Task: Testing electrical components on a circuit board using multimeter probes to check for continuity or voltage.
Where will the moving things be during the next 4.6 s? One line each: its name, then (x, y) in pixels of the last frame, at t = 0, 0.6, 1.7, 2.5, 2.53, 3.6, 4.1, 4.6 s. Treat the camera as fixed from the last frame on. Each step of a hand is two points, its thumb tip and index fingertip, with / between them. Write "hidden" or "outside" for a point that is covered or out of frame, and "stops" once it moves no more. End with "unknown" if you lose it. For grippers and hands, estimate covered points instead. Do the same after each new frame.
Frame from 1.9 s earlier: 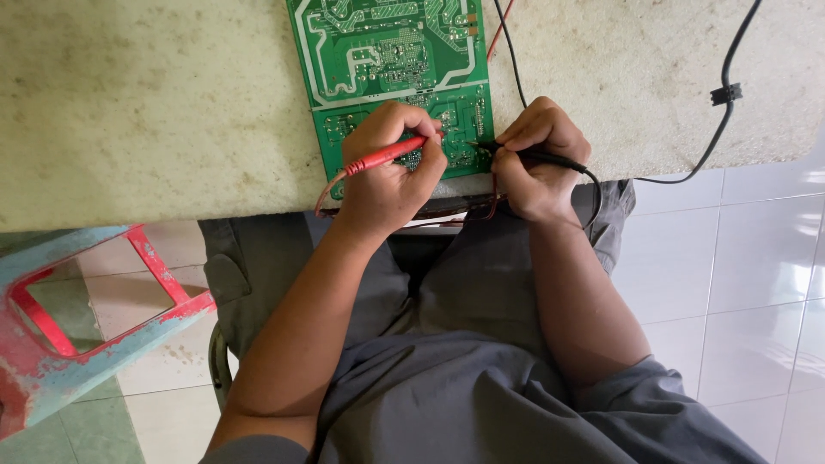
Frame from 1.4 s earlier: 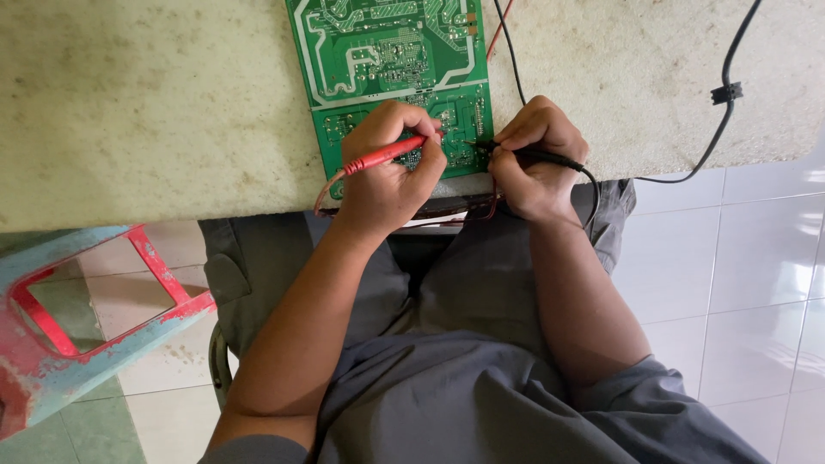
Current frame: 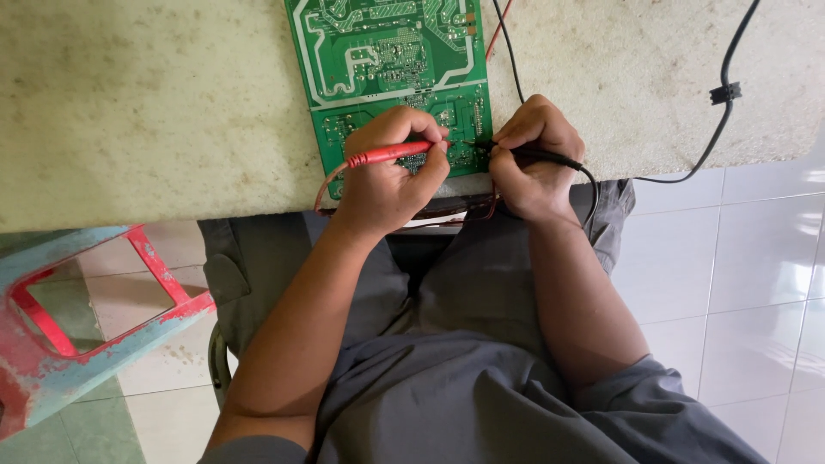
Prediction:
black multimeter probe: (526, 152) (526, 152) (529, 155) (528, 155) (528, 155) (532, 147) (511, 135) (511, 137)
left hand: (440, 143)/(435, 145) (438, 141)/(436, 145) (439, 141)/(436, 145) (427, 131)/(427, 140) (426, 131)/(427, 139) (425, 125)/(423, 134) stops
right hand: (499, 145)/(507, 148) (499, 145)/(507, 147) (501, 151)/(510, 154) (503, 151)/(507, 154) (503, 151)/(507, 154) (504, 141)/(515, 145) (481, 125)/(492, 128) (481, 125)/(491, 130)

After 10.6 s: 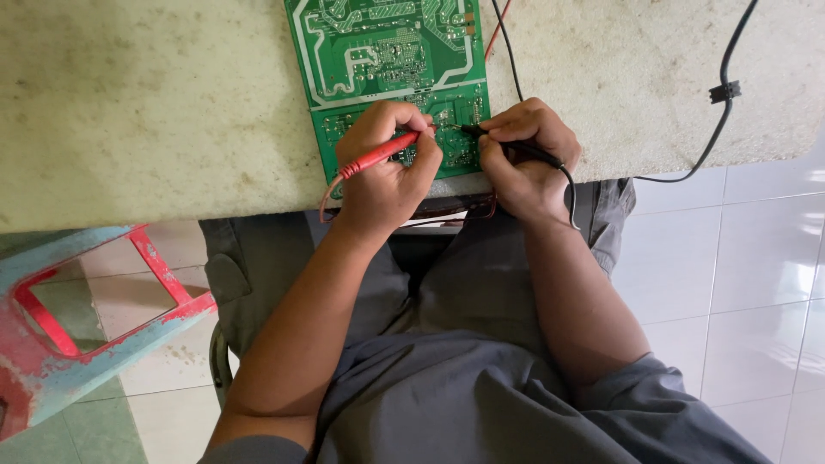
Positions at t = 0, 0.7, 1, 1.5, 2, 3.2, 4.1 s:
red multimeter probe: (385, 151) (385, 151) (388, 156) (392, 153) (391, 152) (411, 157) (381, 171)
black multimeter probe: (513, 143) (509, 143) (509, 143) (509, 144) (541, 141) (544, 158) (534, 147)
left hand: (424, 128)/(421, 131) (424, 126)/(421, 132) (429, 133)/(427, 137) (431, 131)/(429, 138) (432, 132)/(429, 136) (443, 141)/(444, 147) (425, 142)/(428, 149)
right hand: (485, 134)/(497, 138) (481, 133)/(493, 140) (481, 133)/(493, 140) (480, 133)/(491, 140) (511, 126)/(523, 132) (518, 147)/(531, 157) (512, 136)/(519, 145)

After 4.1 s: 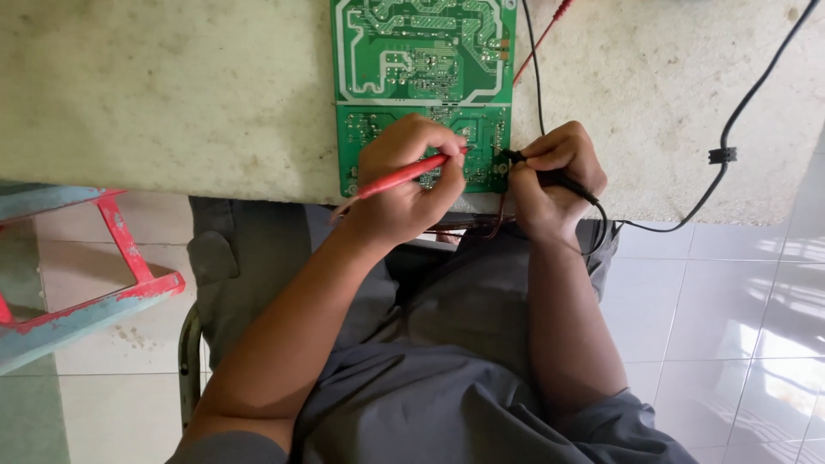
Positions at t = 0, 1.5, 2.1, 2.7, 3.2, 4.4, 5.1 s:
red multimeter probe: (406, 174) (382, 181) (383, 181) (384, 179) (385, 181) (385, 183) (371, 183)
black multimeter probe: (550, 175) (551, 171) (551, 172) (526, 190) (508, 192) stops
left hand: (454, 153)/(457, 160) (431, 170)/(427, 170) (431, 169)/(427, 168) (432, 165)/(427, 167) (434, 166)/(426, 171) (433, 167)/(425, 172) (413, 165)/(409, 172)
right hand: (530, 161)/(537, 170) (525, 159)/(536, 169) (527, 158)/(536, 169) (494, 177)/(509, 189) (485, 179)/(494, 192) (484, 181)/(491, 196) (488, 178)/(497, 191)

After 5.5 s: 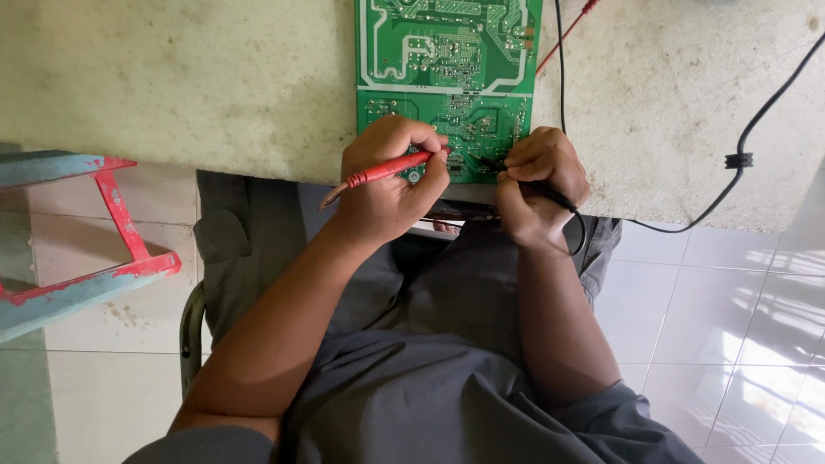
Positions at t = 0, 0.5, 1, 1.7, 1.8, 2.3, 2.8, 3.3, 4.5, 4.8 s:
right hand: (508, 168)/(517, 181) (507, 169)/(516, 182) (506, 169)/(517, 182) (495, 161)/(510, 169) (490, 160)/(504, 170) stops

